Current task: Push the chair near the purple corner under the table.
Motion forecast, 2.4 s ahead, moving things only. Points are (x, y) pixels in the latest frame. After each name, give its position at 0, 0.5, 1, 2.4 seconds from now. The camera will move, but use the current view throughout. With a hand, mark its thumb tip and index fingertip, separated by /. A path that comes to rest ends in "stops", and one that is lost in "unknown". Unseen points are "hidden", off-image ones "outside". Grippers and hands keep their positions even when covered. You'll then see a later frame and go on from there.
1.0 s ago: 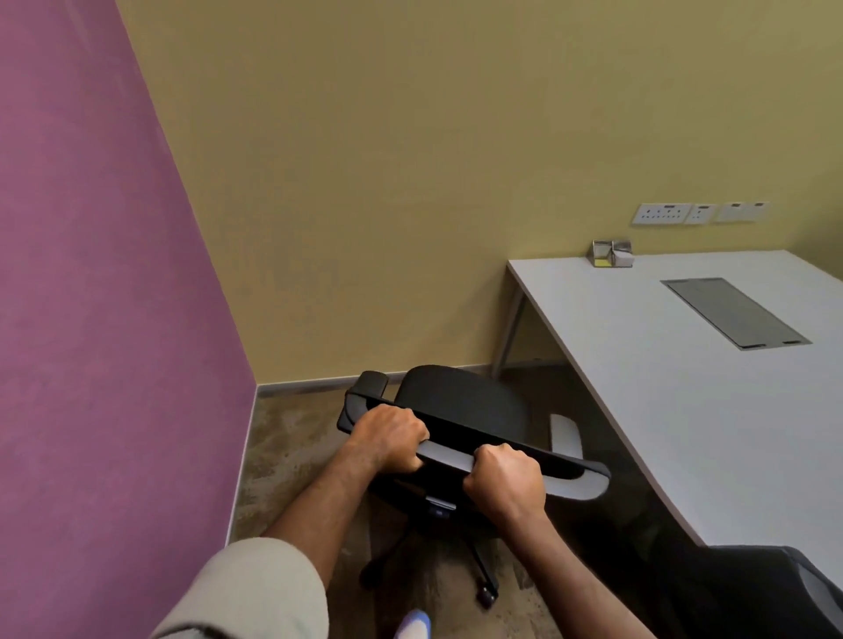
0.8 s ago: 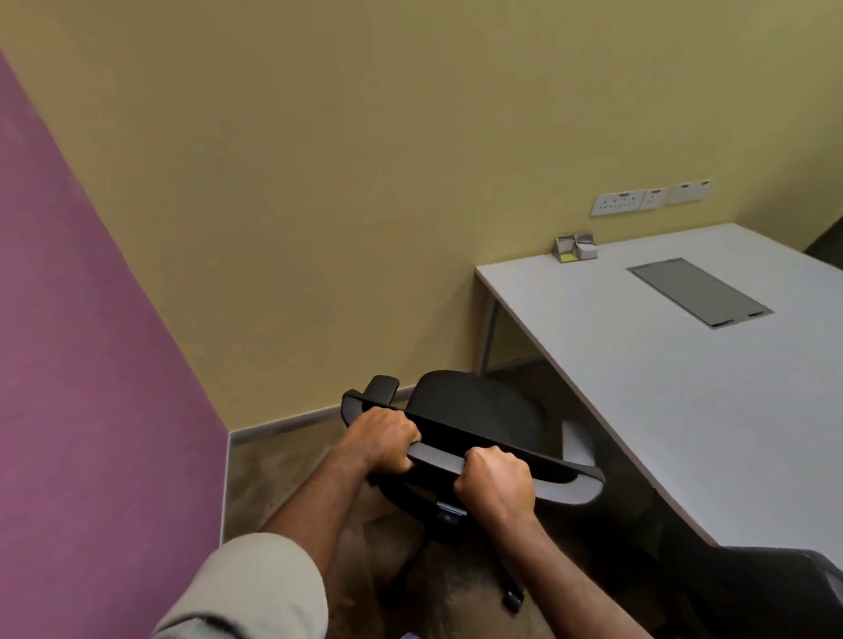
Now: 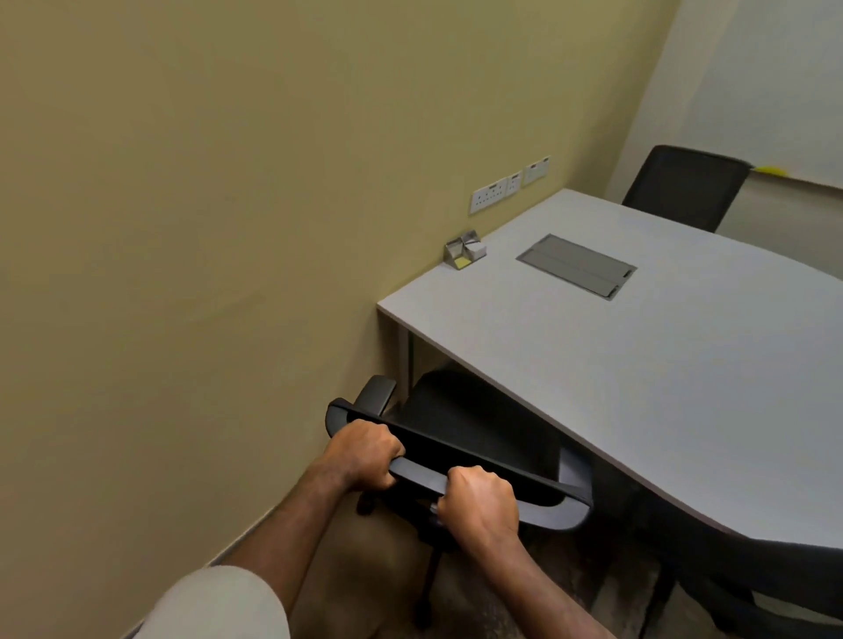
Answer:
black office chair with gray trim: (454, 464) (399, 412) (396, 385) (437, 337)
left hand: (389, 470)/(382, 464) (367, 401)/(362, 391) (373, 367)/(371, 360) (430, 326)/(423, 321)
right hand: (446, 490)/(449, 492) (417, 435)/(423, 440) (421, 396)/(425, 401) (439, 331)/(460, 341)

